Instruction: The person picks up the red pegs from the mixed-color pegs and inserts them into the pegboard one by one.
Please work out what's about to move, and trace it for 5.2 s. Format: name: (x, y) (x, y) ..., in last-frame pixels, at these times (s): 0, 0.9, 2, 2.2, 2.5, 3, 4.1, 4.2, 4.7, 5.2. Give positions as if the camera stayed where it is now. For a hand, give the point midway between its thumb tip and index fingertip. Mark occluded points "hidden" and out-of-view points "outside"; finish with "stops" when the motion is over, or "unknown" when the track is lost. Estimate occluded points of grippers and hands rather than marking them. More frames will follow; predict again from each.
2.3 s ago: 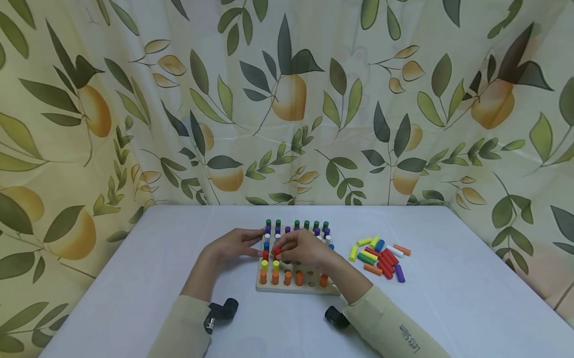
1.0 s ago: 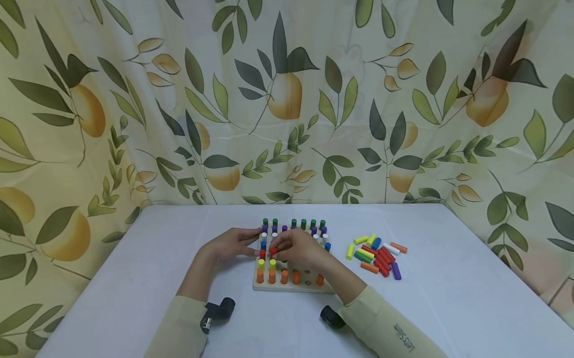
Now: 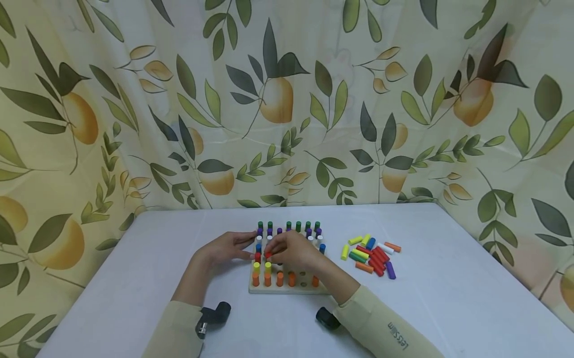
right hand: (278, 256) (279, 256) (282, 241) (285, 236) (292, 234) (297, 235) (333, 231) (337, 229) (350, 232) (361, 233)

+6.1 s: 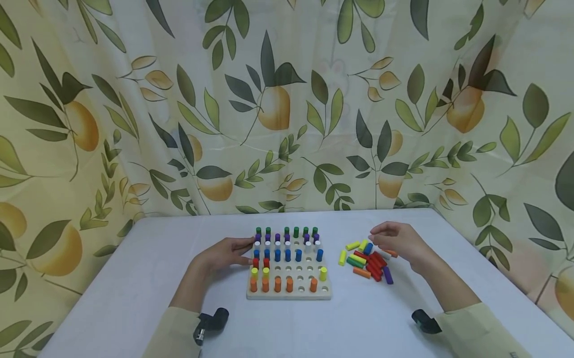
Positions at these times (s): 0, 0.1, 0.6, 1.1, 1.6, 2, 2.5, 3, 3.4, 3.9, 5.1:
red peg: (379, 259) (379, 259) (379, 259) (379, 259) (379, 259) (380, 258) (376, 256) (374, 253) (372, 248) (371, 246) (366, 241)
right hand: (379, 235) (382, 237) (387, 238) (384, 243) (383, 248) (387, 250) (384, 254) (382, 255) (378, 251) (377, 246) (371, 240)

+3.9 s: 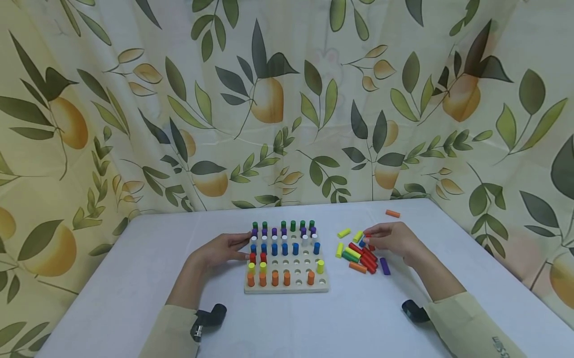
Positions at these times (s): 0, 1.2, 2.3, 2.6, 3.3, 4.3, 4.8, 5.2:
red peg: (368, 239) (363, 234) (350, 236) (349, 234) (344, 231) (321, 232) (316, 231) (308, 236)
right hand: (374, 238) (367, 233) (356, 234) (355, 231) (351, 227) (327, 229) (322, 229) (314, 232)

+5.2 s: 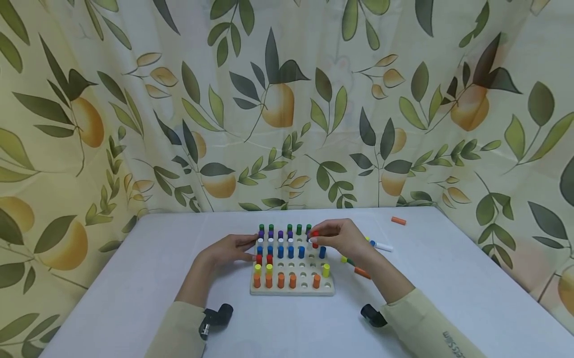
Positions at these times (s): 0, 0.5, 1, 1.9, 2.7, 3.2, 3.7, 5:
red peg: (315, 239) (308, 240) (304, 241) (291, 245) (283, 251) (280, 256) stops
right hand: (321, 236) (315, 237) (310, 238) (299, 243) (290, 250) (288, 254) stops

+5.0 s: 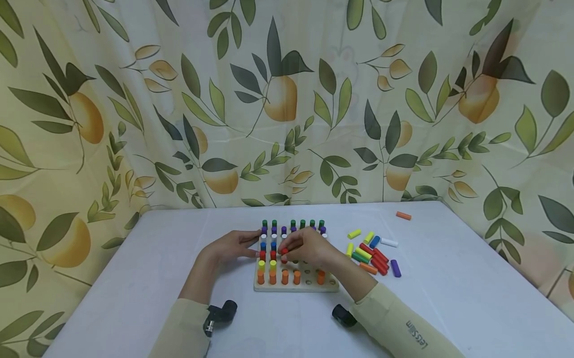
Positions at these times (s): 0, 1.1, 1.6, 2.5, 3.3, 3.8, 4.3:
right hand: (291, 254) (291, 255) (291, 255) (291, 252) (296, 242) (312, 233) (326, 235)

